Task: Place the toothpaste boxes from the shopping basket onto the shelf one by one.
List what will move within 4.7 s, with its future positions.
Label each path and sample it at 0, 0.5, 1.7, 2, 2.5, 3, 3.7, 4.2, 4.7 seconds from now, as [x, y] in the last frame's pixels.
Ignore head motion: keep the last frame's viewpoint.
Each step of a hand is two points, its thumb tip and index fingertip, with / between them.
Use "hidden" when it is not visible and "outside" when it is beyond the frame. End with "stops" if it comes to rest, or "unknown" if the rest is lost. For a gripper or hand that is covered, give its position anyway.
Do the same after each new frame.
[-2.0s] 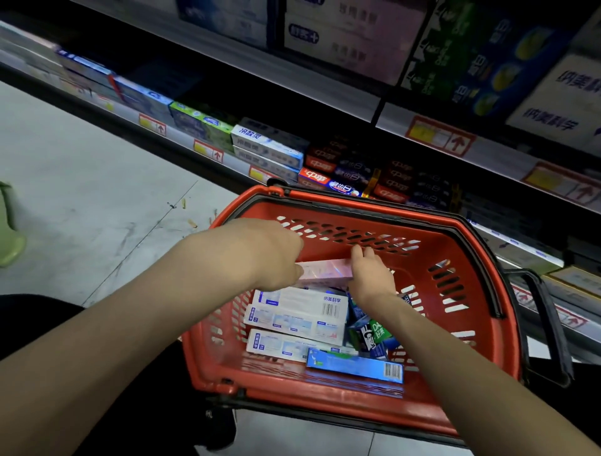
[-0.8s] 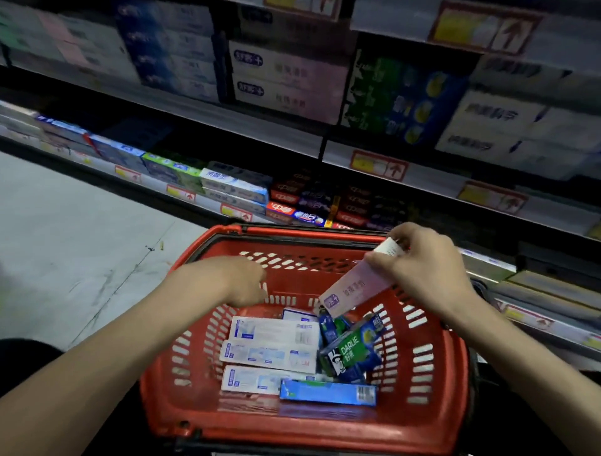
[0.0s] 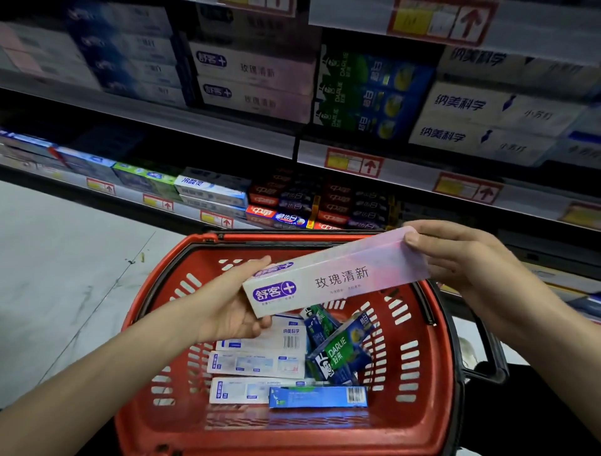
pink and white toothpaste box: [336, 273] [350, 272] [339, 248] [334, 247] [318, 239] [253, 195] [239, 102] [239, 48] [248, 37]
left hand: [276, 261]/[290, 294] [274, 274]/[285, 245] [252, 225]/[269, 233] [243, 215]/[270, 237] [251, 237]/[258, 232] [177, 202]/[189, 195] [180, 112]/[168, 93] [185, 52]/[167, 35] [188, 69]/[186, 37]
right hand: [406, 240]/[397, 235] [412, 264]/[398, 253] [412, 221]/[397, 247] [399, 213]/[388, 230] [389, 216]/[368, 252] [320, 208]/[312, 208] [295, 123]/[308, 101] [298, 66]/[306, 55] [301, 58]/[303, 49]

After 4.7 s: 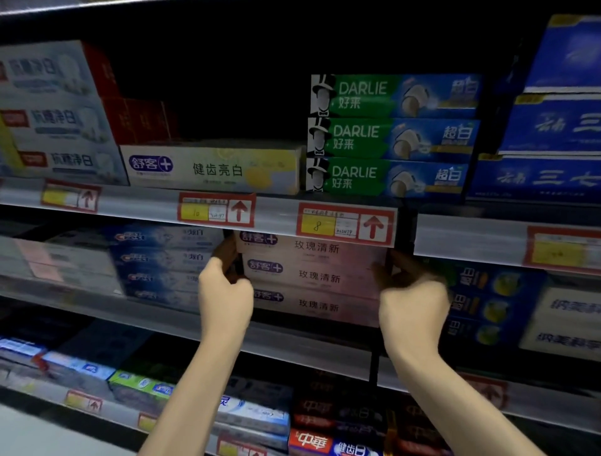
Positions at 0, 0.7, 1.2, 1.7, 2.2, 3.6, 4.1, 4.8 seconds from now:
left hand: [240, 281]/[242, 252] [265, 318]/[279, 303] outside outside outside outside outside outside
right hand: [377, 267]/[380, 259] [412, 341]/[424, 307] outside outside outside outside outside outside

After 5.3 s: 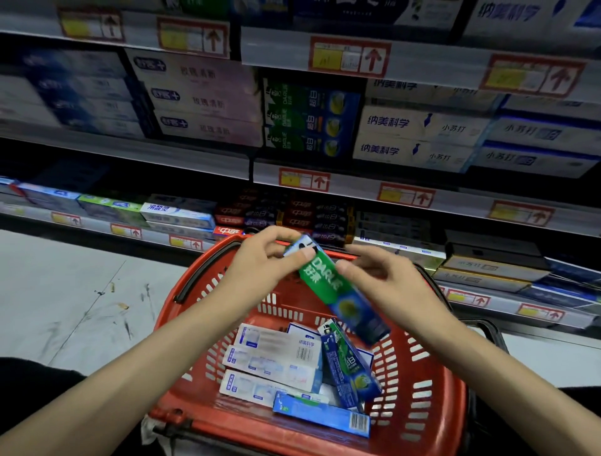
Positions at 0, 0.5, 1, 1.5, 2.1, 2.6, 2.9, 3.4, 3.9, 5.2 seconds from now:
green and blue Darlie toothpaste box: [336, 290] [328, 233] [340, 218] [313, 207] [300, 173] [303, 151] [302, 137] [280, 146] [284, 142] [305, 143]
left hand: [311, 252]/[304, 241] [274, 234]/[278, 230] [265, 213]/[275, 203] [243, 204]/[248, 202] [244, 181]/[248, 165] [253, 156]/[256, 142] [252, 130]/[259, 140] [252, 121]/[251, 127] [248, 140]/[248, 132] [254, 129]/[257, 128]
right hand: [338, 265]/[339, 249] [386, 231]/[384, 229] [394, 221]/[399, 214] [361, 212]/[373, 204] [337, 188]/[349, 182] [338, 158]/[352, 156] [328, 147]/[348, 125] [294, 183]/[301, 135] [309, 154]/[326, 147] [345, 134]/[342, 148]

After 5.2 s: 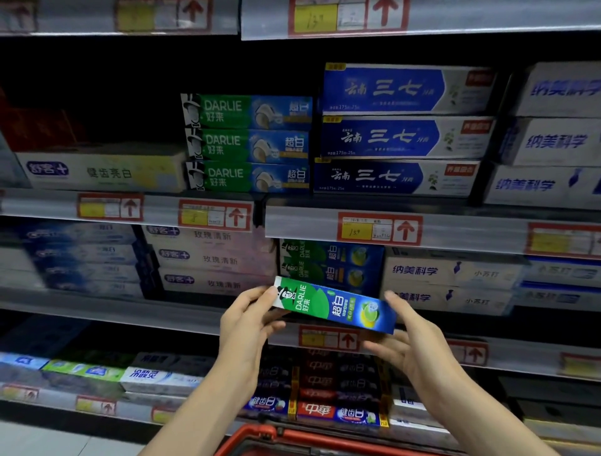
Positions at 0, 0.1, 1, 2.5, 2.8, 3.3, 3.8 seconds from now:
left hand: [274, 293]/[277, 290] [271, 295]/[274, 292] [260, 306]/[279, 293] outside outside outside outside
right hand: [381, 297]/[376, 308] [373, 308]/[374, 310] [390, 316]/[400, 307] outside outside outside outside

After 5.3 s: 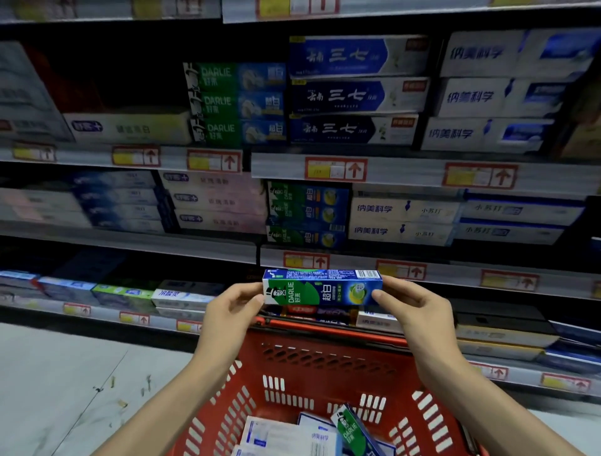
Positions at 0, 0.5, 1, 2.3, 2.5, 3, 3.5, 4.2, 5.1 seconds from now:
green and blue Darlie toothpaste box: [321, 288] [307, 246] [305, 206] [304, 220] stops
green and blue Darlie toothpaste box: [359, 435] [359, 435] [359, 435] [359, 435] [359, 435] [359, 446] [367, 452] [375, 392] [362, 366]
left hand: [260, 298]/[266, 286] [252, 257]/[262, 236] [257, 215]/[263, 200] [276, 374]/[295, 379] [284, 376]/[302, 382] [305, 353]/[317, 359] [276, 408]/[275, 391] [313, 412]/[305, 403] [328, 322]/[325, 337]
right hand: [376, 293]/[380, 279] [349, 251]/[351, 238] [343, 226]/[343, 221] [386, 368]/[380, 351] [379, 426]/[373, 411] [355, 444]/[360, 424] [356, 443]/[364, 430] [368, 399]/[361, 364] [375, 343]/[371, 336]

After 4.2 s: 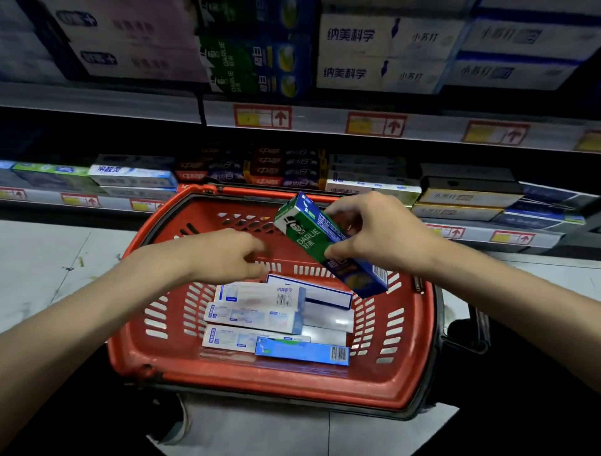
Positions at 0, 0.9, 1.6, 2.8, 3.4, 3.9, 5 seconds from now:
green and blue Darlie toothpaste box: [331, 244] [319, 221] [317, 178] [260, 61] [248, 10] [247, 25] hidden
left hand: [270, 270]/[264, 263] [280, 176]/[280, 196] [245, 158]/[263, 166] [190, 79]/[184, 55] [183, 11]/[182, 6] [165, 42]/[172, 29] [225, 249]/[235, 252]
right hand: [325, 252]/[320, 222] [336, 198]/[333, 194] [366, 162]/[362, 173] [316, 68]/[340, 52] [310, 25]/[321, 33] [314, 56]/[334, 26] [323, 360]/[331, 349]

